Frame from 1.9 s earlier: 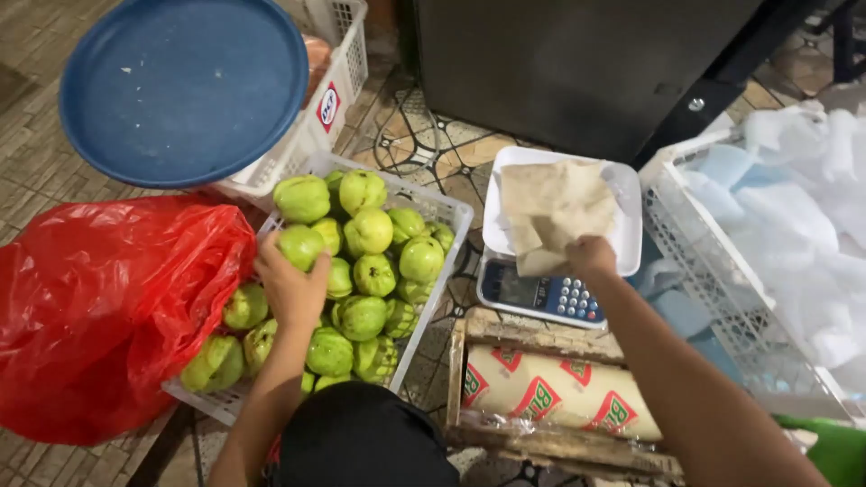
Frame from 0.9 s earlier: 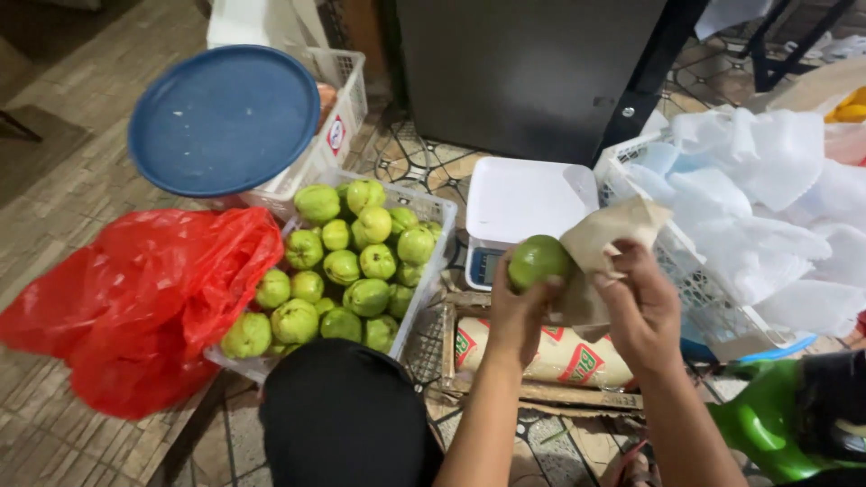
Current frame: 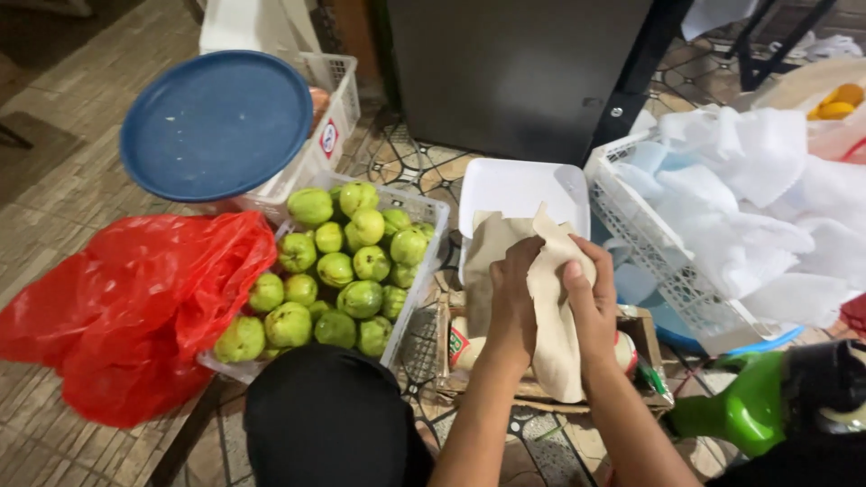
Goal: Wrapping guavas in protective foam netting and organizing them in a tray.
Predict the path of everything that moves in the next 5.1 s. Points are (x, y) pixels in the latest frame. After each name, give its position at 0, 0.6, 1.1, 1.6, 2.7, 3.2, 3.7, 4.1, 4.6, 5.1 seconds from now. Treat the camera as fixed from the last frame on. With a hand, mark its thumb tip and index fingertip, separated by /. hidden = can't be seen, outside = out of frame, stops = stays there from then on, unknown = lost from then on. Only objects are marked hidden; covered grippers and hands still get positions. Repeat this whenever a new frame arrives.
green guava: (551, 274) (565, 282) (578, 294) (570, 283) (559, 272) (555, 280) (534, 271) (546, 279) (561, 290) (573, 297)
beige cloth: (539, 291) (565, 278) (575, 285) (569, 283) (569, 280) (568, 273) (560, 277) (552, 293) (565, 298) (569, 303)
left hand: (545, 265)/(545, 235) (576, 323)/(555, 246) (579, 335)/(574, 255) (575, 324)/(555, 256) (567, 299)/(540, 258) (567, 305)/(540, 251) (559, 293)/(519, 247) (546, 308)/(548, 266) (576, 320)/(551, 262) (590, 329)/(563, 268)
right hand: (573, 266)/(576, 241) (575, 234)/(566, 236) (583, 226)/(579, 230) (590, 246)/(582, 240) (596, 252)/(565, 256) (581, 260)/(571, 261) (569, 247)/(551, 267) (564, 254)/(558, 250) (579, 249)/(575, 246) (593, 254)/(586, 254)

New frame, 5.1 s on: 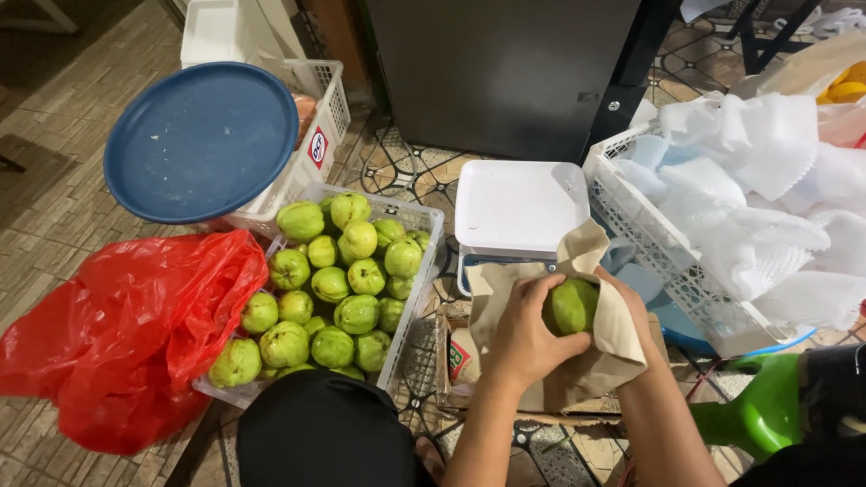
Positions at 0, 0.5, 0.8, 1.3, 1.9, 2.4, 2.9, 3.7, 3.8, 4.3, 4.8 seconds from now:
green guava: (572, 306) (534, 287) (556, 297) (553, 285) (575, 300) (557, 300) (540, 291) (541, 299) (549, 307) (554, 318) (560, 330)
beige cloth: (568, 311) (550, 291) (568, 286) (568, 289) (562, 295) (571, 301) (560, 286) (548, 287) (541, 283) (544, 292) (519, 285)
left hand: (590, 342)/(560, 276) (558, 298)/(519, 266) (583, 327)/(544, 273) (580, 296)/(528, 267) (591, 311)/(562, 274) (598, 321)/(548, 277) (558, 307)/(531, 268) (578, 298)/(542, 275) (591, 310)/(559, 284) (538, 270)/(542, 284) (525, 284)/(569, 289)
right hand: (591, 260)/(585, 258) (570, 257)/(572, 257) (593, 256)/(586, 264) (606, 267)/(593, 274) (665, 366)/(644, 363) (590, 266)/(575, 271) (577, 271)/(576, 259) (582, 273)/(575, 261) (582, 277)/(575, 272) (551, 277)/(550, 267) (593, 274)/(556, 271)

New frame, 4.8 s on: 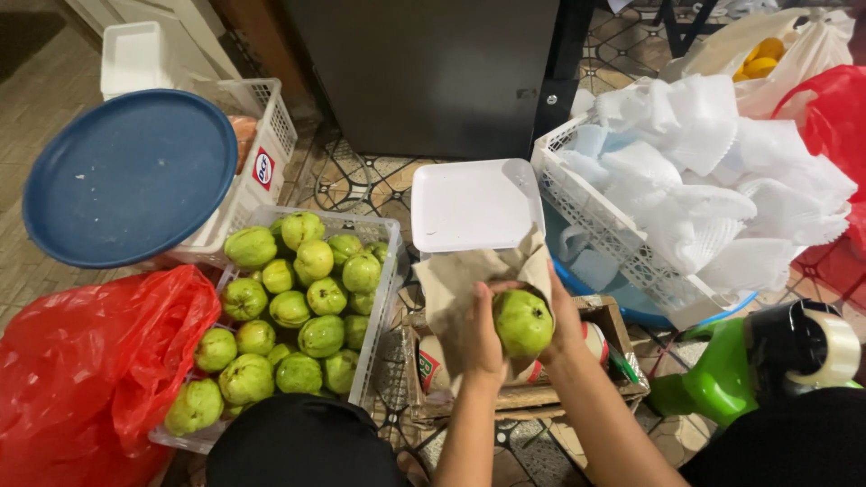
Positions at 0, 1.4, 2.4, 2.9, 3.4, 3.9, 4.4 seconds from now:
green guava: (522, 323) (507, 306) (535, 309) (550, 311) (480, 302) (449, 290) (474, 305)
beige cloth: (480, 284) (519, 280) (500, 284) (493, 304) (451, 348) (496, 281) (464, 214)
left hand: (480, 284)/(525, 283) (517, 285)/(505, 271) (560, 319)/(501, 283) (589, 336)/(539, 285) (520, 301)/(457, 284) (464, 282)/(431, 289) (481, 296)/(455, 303)
right hand: (548, 264)/(514, 266) (562, 264)/(549, 277) (500, 269)/(496, 268) (531, 261)/(511, 279) (505, 286)/(484, 301) (507, 249)/(502, 266) (499, 178)/(489, 182)

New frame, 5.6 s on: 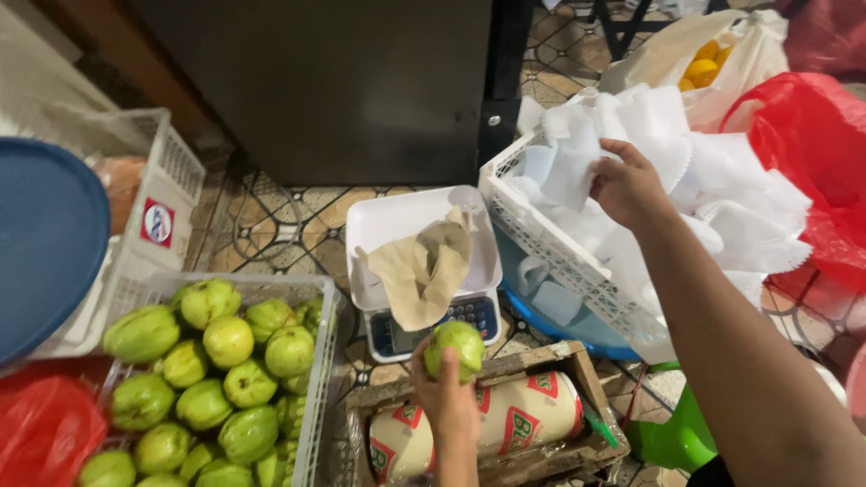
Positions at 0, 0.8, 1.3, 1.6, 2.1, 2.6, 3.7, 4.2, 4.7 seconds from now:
green guava: (455, 352) (486, 386) (495, 417) (493, 418) (479, 419) (499, 423) (526, 408) (543, 469) (531, 469)
white foam net sleeve: (574, 165) (502, 276) (518, 341) (517, 359) (524, 301) (474, 337) (483, 370) (482, 387) (470, 394)
left hand: (450, 349)/(434, 336) (454, 343)/(467, 313) (499, 368)/(502, 380) (493, 368)/(497, 363) (477, 369)/(479, 364) (495, 376)/(499, 374) (484, 373)/(474, 353) (480, 372)/(462, 375) (468, 364)/(463, 359)
right hand: (593, 164)/(603, 143) (522, 267)/(514, 249) (553, 326)/(542, 305) (556, 372)/(559, 350) (574, 323)/(578, 325) (477, 482)/(493, 353) (526, 456)/(498, 355) outside/(493, 428) outside/(490, 438)

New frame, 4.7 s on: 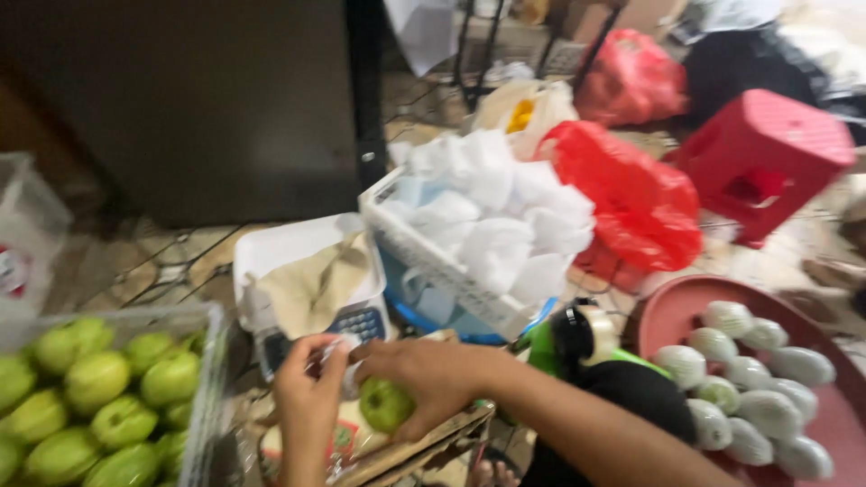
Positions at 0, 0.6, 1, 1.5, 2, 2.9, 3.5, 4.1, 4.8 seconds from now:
green guava: (387, 402) (398, 400) (404, 414) (391, 367) (388, 365) (400, 305) (369, 364) (363, 329) (373, 328)
white foam net sleeve: (341, 363) (325, 356) (340, 352) (334, 340) (345, 323) (377, 303) (363, 372) (345, 335) (358, 331)
left hand: (343, 346)/(340, 343) (316, 347)/(311, 341) (339, 340)/(336, 339) (340, 334)/(331, 331) (356, 338)/(353, 335) (404, 353)/(404, 343) (335, 334)/(341, 334) (322, 327)/(336, 311) (346, 330)/(273, 331)
right hand: (399, 438)/(353, 386) (415, 437)/(365, 375) (430, 447)/(360, 395) (407, 377)/(365, 337) (387, 345)/(379, 316) (397, 301)/(396, 280) (390, 351)/(366, 332) (399, 295)/(383, 299) (378, 328)/(374, 289)

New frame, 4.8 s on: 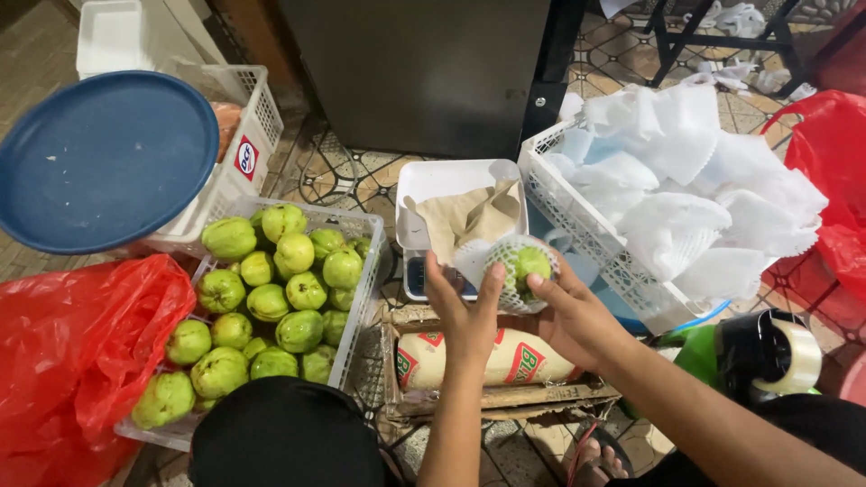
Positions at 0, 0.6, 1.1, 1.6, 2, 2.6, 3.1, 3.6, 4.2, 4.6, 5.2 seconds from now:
green guava: (522, 273) (516, 280) (520, 261) (516, 268) (520, 266) (543, 249) (506, 272) (500, 276) (505, 273) (509, 282) (565, 275)
white foam net sleeve: (507, 272) (511, 277) (525, 261) (517, 268) (520, 269) (543, 250) (508, 275) (497, 276) (506, 273) (509, 282) (562, 275)
left hand: (502, 266)/(429, 252) (493, 266)/(502, 263) (539, 282)/(492, 237) (530, 285)/(484, 238) (533, 289)/(502, 257) (532, 304)/(554, 288) (490, 260)/(495, 250) (470, 265)/(474, 269) (523, 277)/(487, 252) (487, 268)/(493, 265) (489, 291)/(492, 285)
right hand: (529, 274)/(528, 236) (515, 291)/(519, 245) (531, 280)/(535, 232) (538, 306)/(533, 232) (531, 292)/(534, 225) (549, 275)/(563, 223) (506, 327)/(518, 241) (519, 296)/(523, 279) (518, 315)/(547, 258) (520, 326)/(547, 245) (574, 286)/(580, 259)

